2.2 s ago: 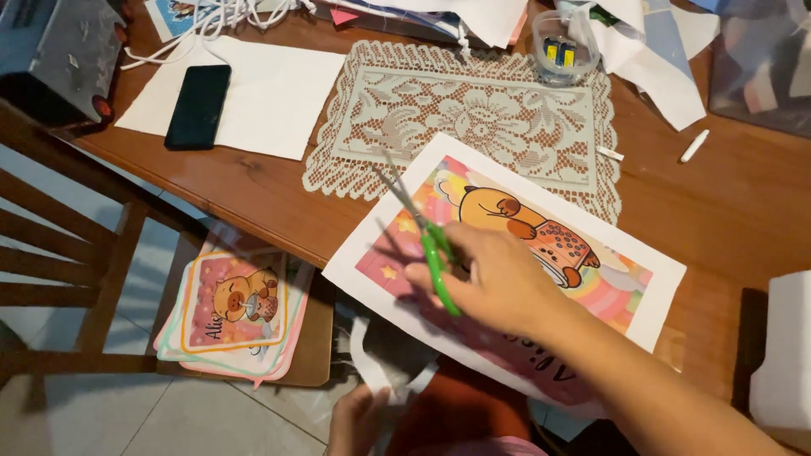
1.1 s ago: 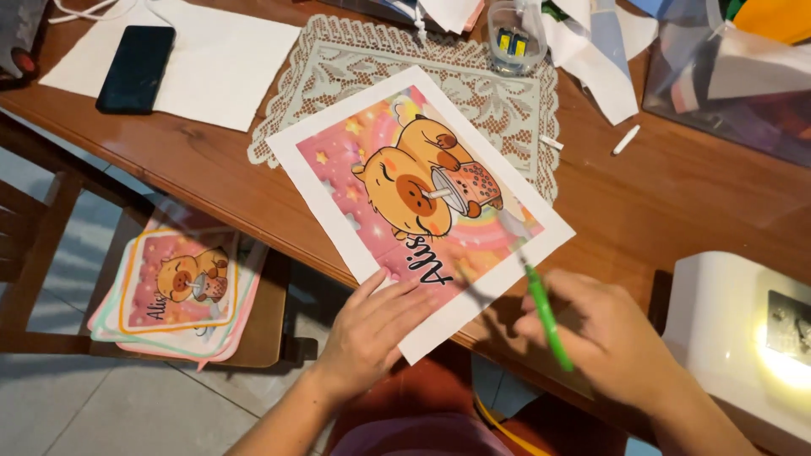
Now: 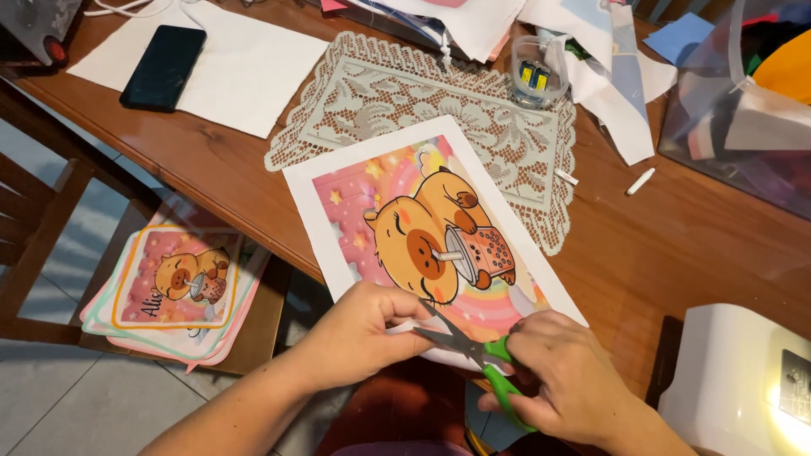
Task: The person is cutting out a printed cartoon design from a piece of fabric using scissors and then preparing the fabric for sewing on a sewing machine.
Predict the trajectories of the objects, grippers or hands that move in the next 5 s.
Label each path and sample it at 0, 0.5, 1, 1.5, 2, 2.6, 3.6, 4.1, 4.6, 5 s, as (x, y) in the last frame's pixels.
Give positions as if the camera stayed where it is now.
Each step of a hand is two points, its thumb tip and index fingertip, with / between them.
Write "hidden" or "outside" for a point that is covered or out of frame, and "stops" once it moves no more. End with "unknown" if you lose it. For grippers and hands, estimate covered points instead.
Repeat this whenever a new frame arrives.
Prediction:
green-handled scissors: (479, 353) (486, 363) (483, 365) (485, 369) (485, 372) (500, 371) (551, 308) (482, 345) (472, 352) (477, 353)
capybara print fabric: (431, 241) (430, 247) (429, 250) (423, 255) (423, 257) (427, 258) (434, 219) (433, 242) (432, 249) (429, 248)
left hand: (436, 341)/(440, 345) (436, 348)/(451, 345) (438, 356)/(438, 352) (429, 358)/(400, 354) (433, 368)/(435, 363) (417, 345)/(412, 333) (426, 355)/(463, 344) (429, 332)/(440, 333) (439, 350)/(442, 354) (437, 348)/(448, 345)
right hand: (480, 401)/(523, 374) (484, 398)/(534, 383) (482, 403)/(533, 387) (495, 397)/(538, 383) (516, 390)/(547, 385) (501, 411)/(530, 366) (522, 350)/(531, 323) (481, 390)/(525, 361) (471, 392)/(520, 363) (480, 388)/(521, 370)

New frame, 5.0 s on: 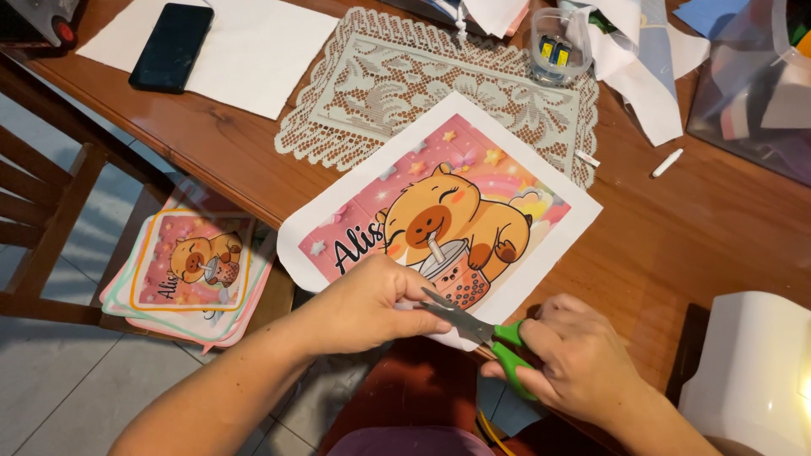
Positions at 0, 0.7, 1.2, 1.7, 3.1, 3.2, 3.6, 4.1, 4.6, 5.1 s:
green-handled scissors: (487, 334) (489, 339) (493, 341) (492, 349) (516, 381) (514, 350) (638, 317) (620, 289) (510, 330) (501, 339)
capybara print fabric: (438, 225) (438, 225) (438, 228) (439, 236) (459, 231) (461, 222) (460, 201) (454, 223) (436, 219) (437, 220)
left hand: (446, 329)/(458, 326) (435, 325)/(428, 331) (437, 333)/(401, 330) (439, 347)/(427, 343) (404, 228)/(428, 209) (410, 194)/(436, 175) (482, 309)/(502, 251) (475, 355)/(493, 351) (451, 311)/(459, 310) (457, 319)/(459, 328)
right hand: (490, 370)/(532, 352) (493, 375)/(537, 358) (511, 368)/(540, 360) (506, 380)/(539, 360) (518, 389)/(543, 360) (505, 396)/(529, 335) (595, 366)/(568, 286) (576, 319)/(570, 285) (500, 376)/(548, 353) (494, 380)/(548, 359)

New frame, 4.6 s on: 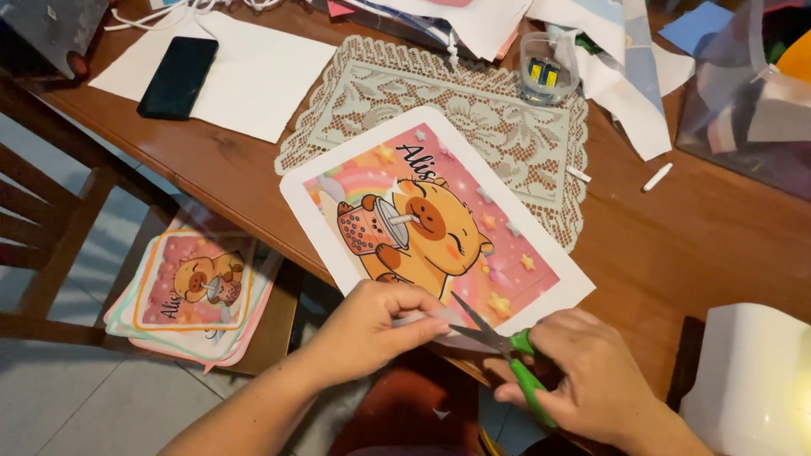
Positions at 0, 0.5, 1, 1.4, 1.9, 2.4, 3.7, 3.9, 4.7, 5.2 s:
green-handled scissors: (504, 346) (496, 354) (497, 357) (498, 361) (502, 368) (500, 373) (493, 410) (481, 390) (558, 315) (487, 337)
capybara print fabric: (428, 237) (429, 238) (431, 236) (432, 238) (429, 241) (428, 245) (424, 246) (417, 231) (419, 210) (415, 218)
left hand: (445, 327)/(453, 326) (450, 335)/(453, 344) (449, 336)/(452, 346) (448, 339)/(442, 350) (442, 354)/(416, 353) (445, 362)/(430, 361) (390, 279)/(389, 245) (376, 237)/(394, 207) (437, 347)/(458, 337) (432, 321)/(443, 325)
right hand: (496, 392)/(543, 368) (489, 397)/(543, 374) (489, 403)/(543, 375) (492, 401)/(550, 387) (501, 398)/(549, 384) (502, 398)/(553, 384) (518, 427)/(523, 374) (507, 436)/(499, 367) (525, 348)/(555, 333) (482, 379)/(523, 349)

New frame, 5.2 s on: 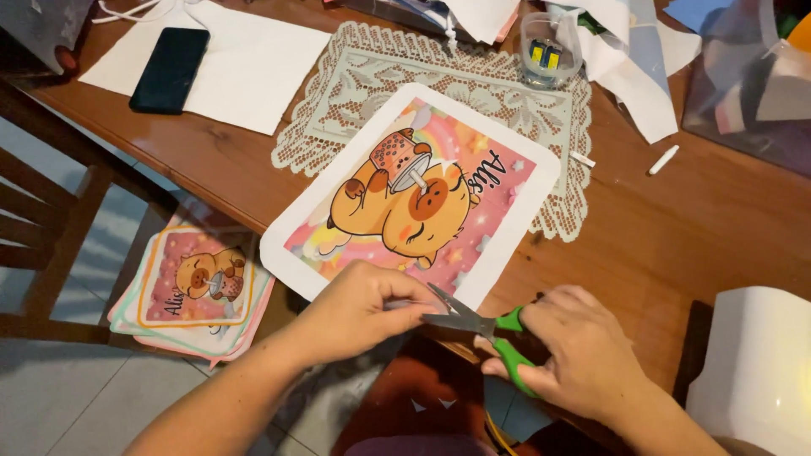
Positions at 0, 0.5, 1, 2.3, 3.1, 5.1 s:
green-handled scissors: (488, 327) (484, 333) (491, 340) (484, 350) (491, 336) hidden
capybara print fabric: (412, 208) (419, 214) (417, 221) (416, 230) (432, 235) (435, 268)
left hand: (432, 312)/(443, 315) (445, 321)/(446, 328) (440, 332)/(400, 324) (442, 352)/(404, 340) (434, 318)/(447, 322) (577, 191)/(563, 184)
right hand: (484, 369)/(525, 338) (482, 376)/(527, 344) (493, 376)/(536, 357) (492, 375)/(530, 357) (482, 375)/(541, 360) unknown

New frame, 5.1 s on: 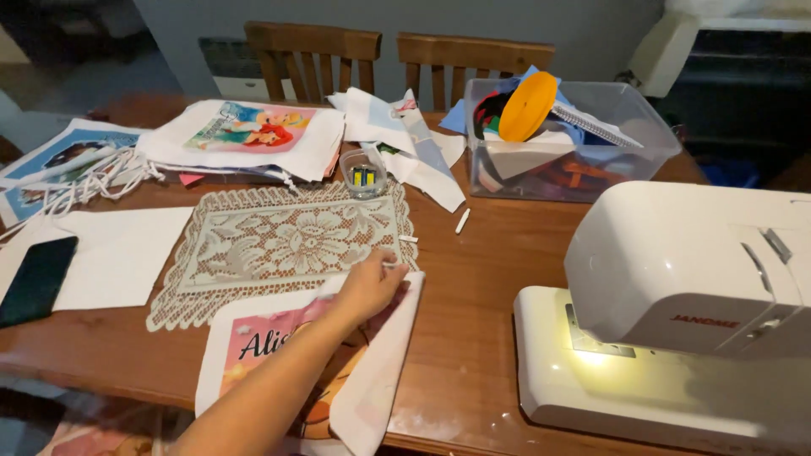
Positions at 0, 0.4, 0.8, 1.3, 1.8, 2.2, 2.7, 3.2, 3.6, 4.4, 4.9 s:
green-handled scissors: hidden (520, 441) (454, 261) (461, 268) stops
capybara print fabric: (310, 367) (328, 368) (336, 335) (329, 333) stops
orange bias tape strip: outside outside outside outside outside outside outside outside outside (481, 436) (476, 452)
left hand: (398, 266)/(394, 264) (331, 347)/(336, 309) (345, 319)/(357, 277) outside outside outside outside outside outside (483, 434)/(482, 436) outside

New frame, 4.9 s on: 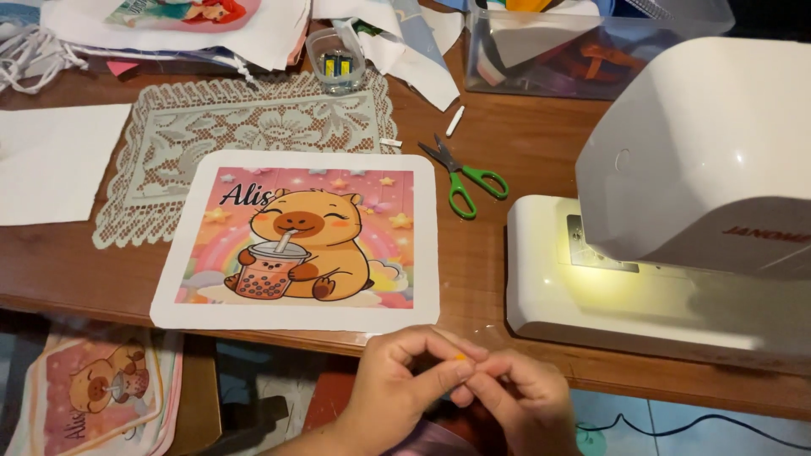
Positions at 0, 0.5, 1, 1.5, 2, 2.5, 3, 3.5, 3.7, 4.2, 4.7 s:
capybara print fabric: (302, 241) (309, 240) (346, 251) (393, 280) (384, 272) (386, 278) (404, 296) (451, 301) (458, 296) (460, 290) (428, 294)
orange bias tape strip: (461, 358) (499, 335) (460, 258) (605, 227) (529, 217) (553, 212) (625, 267) outside outside hidden hidden
left hand: (472, 366)/(465, 373) (416, 191)/(392, 154) (438, 190)/(441, 185) (495, 276)/(488, 261) (494, 285)/(475, 278) (509, 278)/(456, 255) (520, 295)/(504, 298) (577, 285)/(562, 279) (571, 275)/(575, 261) (563, 244)/(568, 233) (484, 197)/(487, 192)
right hand: (466, 374)/(466, 391) (494, 352)/(484, 355) (446, 306)/(447, 307) (510, 328)/(508, 330) (508, 314)/(504, 314) (501, 317)/(500, 320) (510, 329)/(509, 329) (577, 339)/(579, 315) (598, 333)/(599, 307) (595, 310)/(608, 349) (578, 319)/(599, 358)

